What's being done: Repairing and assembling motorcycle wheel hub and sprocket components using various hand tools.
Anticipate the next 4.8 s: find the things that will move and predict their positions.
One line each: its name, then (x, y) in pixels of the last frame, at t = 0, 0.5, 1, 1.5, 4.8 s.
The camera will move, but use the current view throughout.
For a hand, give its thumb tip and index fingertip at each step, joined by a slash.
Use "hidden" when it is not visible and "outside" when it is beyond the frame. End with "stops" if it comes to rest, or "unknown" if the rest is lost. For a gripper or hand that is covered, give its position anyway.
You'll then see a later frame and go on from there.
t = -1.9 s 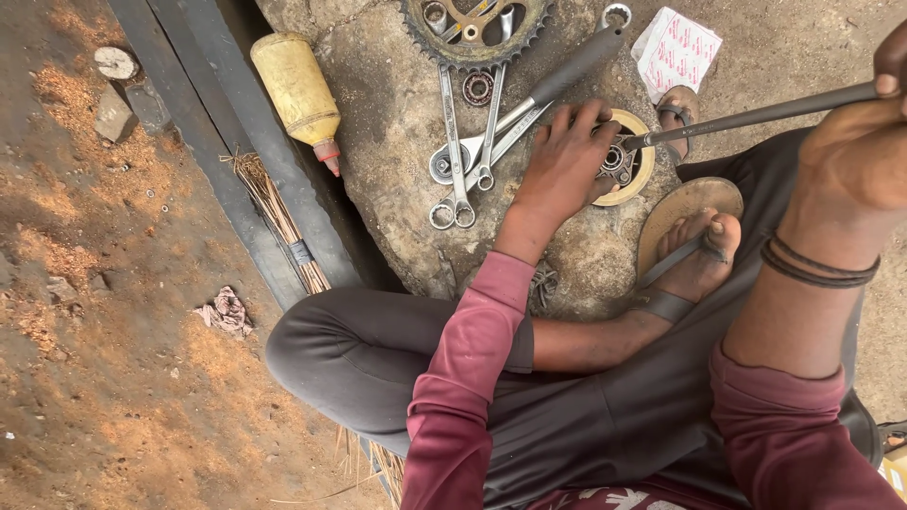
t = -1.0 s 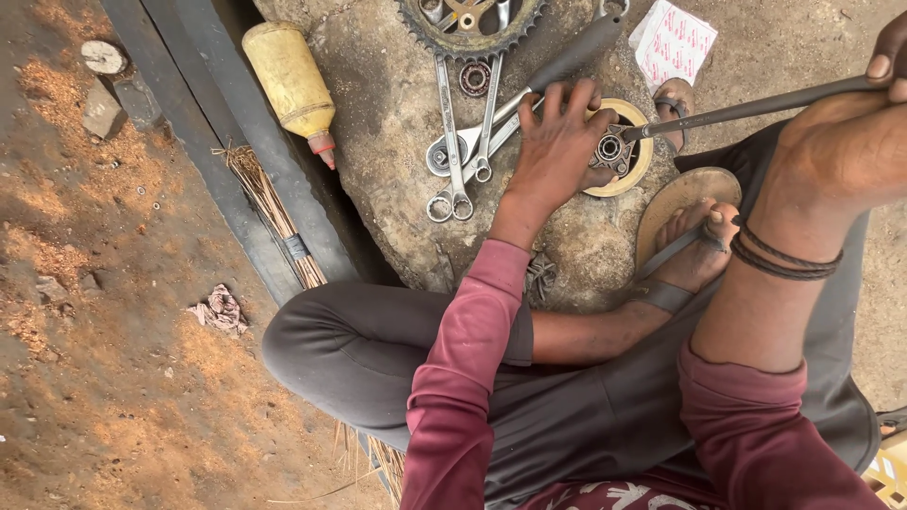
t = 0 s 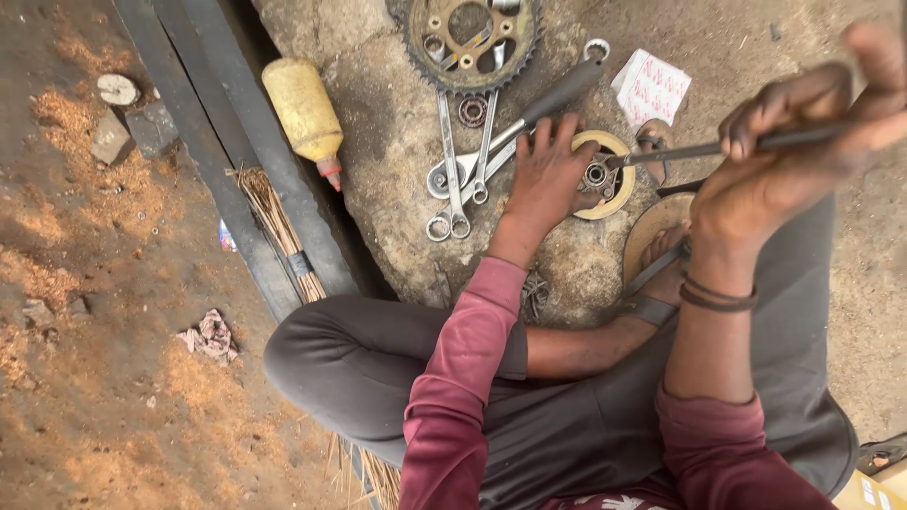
metal T-handle socket wrench: (737, 146) (771, 186) (756, 185) (742, 147) hidden
left hand: (594, 204)/(593, 147) (597, 207)/(598, 150) (600, 210)/(597, 148) (601, 202)/(596, 147) (592, 229)/(596, 115)
right hand: (881, 137)/(801, 101) outside/(861, 209) outside/(844, 216) outside/(814, 145) unknown

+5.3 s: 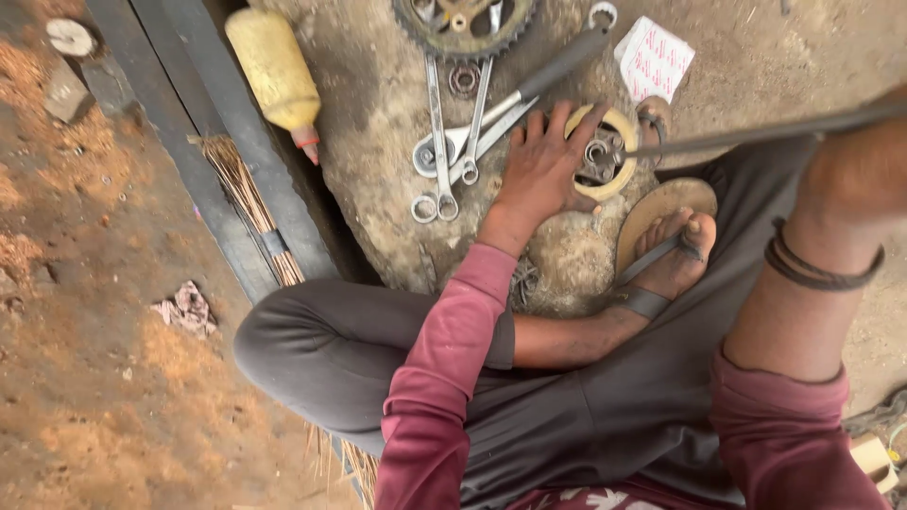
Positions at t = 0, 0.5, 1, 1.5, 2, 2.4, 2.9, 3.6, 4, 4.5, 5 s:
metal T-handle socket wrench: hidden (808, 164) (794, 169) (774, 153) (765, 146) (769, 131) (760, 134) (732, 130) (679, 157) (730, 149) (761, 119)
round metal hub with cream rim: (598, 152) (587, 156) (552, 148) (552, 144) (553, 146) (555, 144) stops
left hand: (591, 218)/(607, 103) (584, 210)/(605, 126) (567, 175)/(581, 154) (562, 174)/(575, 162) (564, 171)/(574, 159) (570, 169)/(576, 157) (563, 172)/(564, 159) (554, 171)/(564, 152) (565, 173)/(565, 157) (548, 166)/(561, 153) (561, 160)/(573, 149)

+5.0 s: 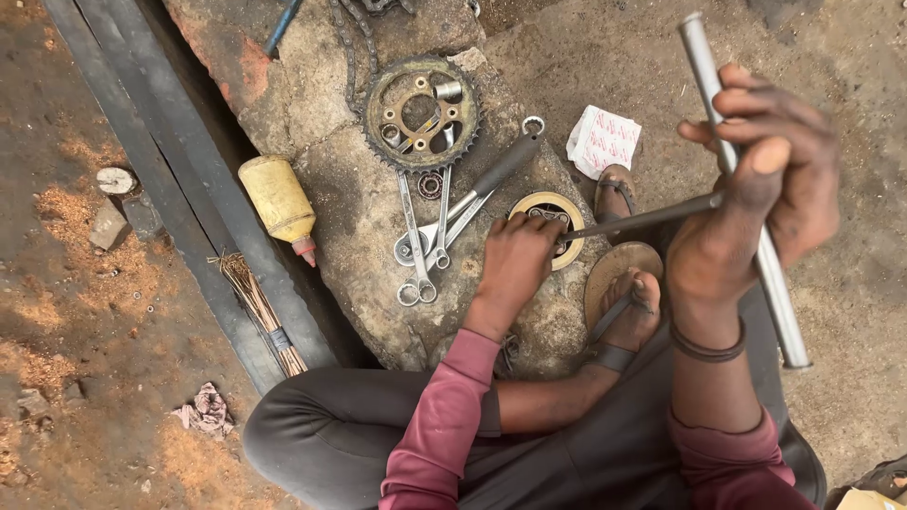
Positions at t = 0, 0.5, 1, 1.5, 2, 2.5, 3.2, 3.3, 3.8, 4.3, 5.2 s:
metal T-handle socket wrench: (673, 213) (654, 215) (654, 215) (642, 234) (648, 240) (660, 240) (665, 243) (668, 240) (657, 242) (686, 212) (686, 216)
left hand: (550, 238)/(559, 228) (546, 248)/(561, 232) (550, 251)/(567, 230) (547, 250)/(563, 223) (552, 280)/(562, 212) (538, 287)/(555, 218) (546, 283)/(550, 207) (548, 283)/(552, 207) (548, 286)/(556, 207) (563, 281)/(543, 207) (557, 246)/(562, 223)
right hand: (769, 160)/(737, 122) (688, 156)/(676, 139) (687, 163)/(676, 149) (718, 185)/(675, 178) (722, 207)/(692, 184) (738, 182)/(708, 180) (733, 195)/(693, 184) (733, 190)/(694, 183) (735, 167)/(697, 172) (793, 166)/(734, 126) (848, 177)/(740, 188)

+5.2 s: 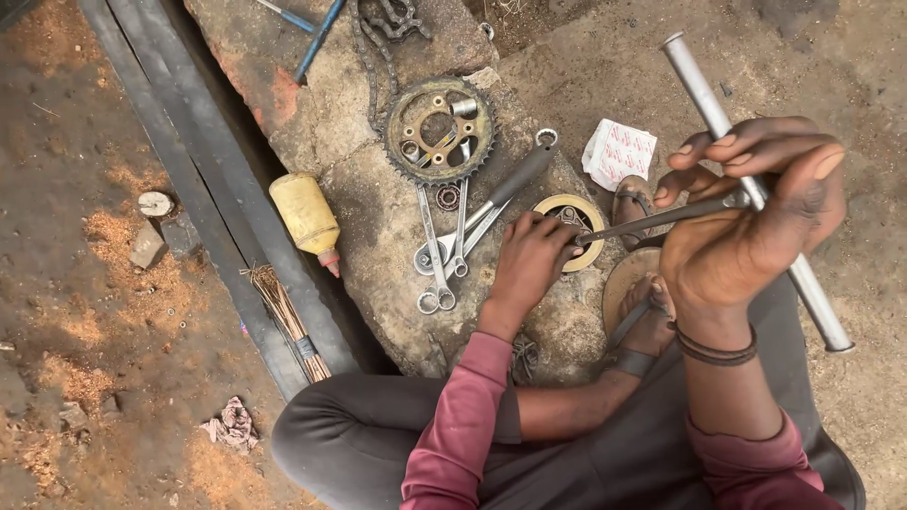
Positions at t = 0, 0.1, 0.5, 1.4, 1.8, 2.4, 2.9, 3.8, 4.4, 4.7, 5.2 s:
metal T-handle socket wrench: (687, 211) (693, 211) (691, 211) (633, 233) (655, 246) (655, 266) (659, 274) (725, 259) (678, 236) (643, 236) (664, 234)
left hand: (573, 252)/(578, 230) (572, 253)/(576, 230) (547, 258)/(576, 228) (564, 262)/(577, 241) (583, 288)/(568, 202) (591, 281)/(561, 199) (596, 277)/(557, 201) (588, 278)/(563, 204) (583, 271)/(577, 206) (581, 273)/(577, 208) (578, 249)/(579, 206)
right hand: (838, 165)/(739, 182) (850, 165)/(746, 177) (832, 167)/(742, 186) (655, 225)/(640, 184) (666, 267)/(668, 202) (664, 279)/(690, 218) (692, 243)/(704, 226) (860, 242)/(815, 181) (826, 265)/(752, 185) (768, 282)/(707, 187) (771, 299)/(694, 196)

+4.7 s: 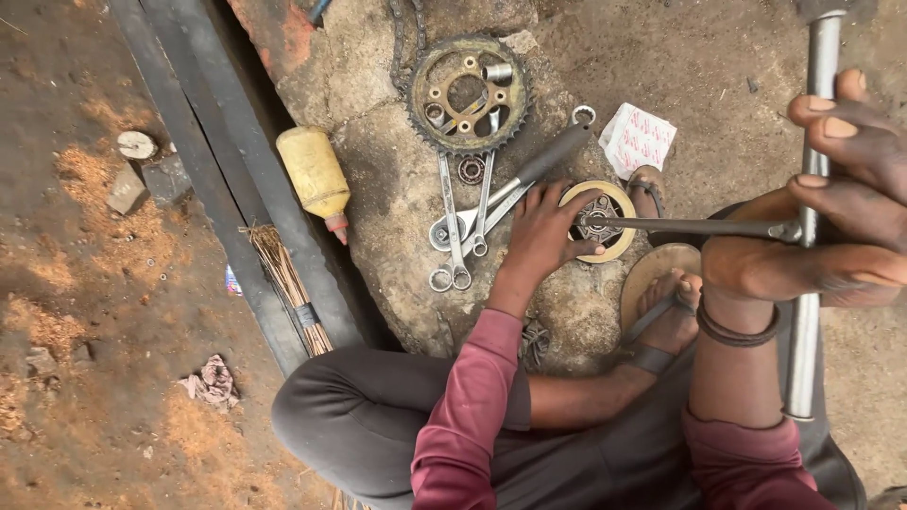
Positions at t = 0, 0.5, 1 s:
metal T-handle socket wrench: (723, 227) (750, 225) (799, 248)
left hand: (597, 258)/(600, 190) (596, 233)/(602, 188) (597, 232)/(586, 177)
right hand: (880, 287)/(802, 178) (877, 305)/(783, 187) (863, 286)/(736, 214)

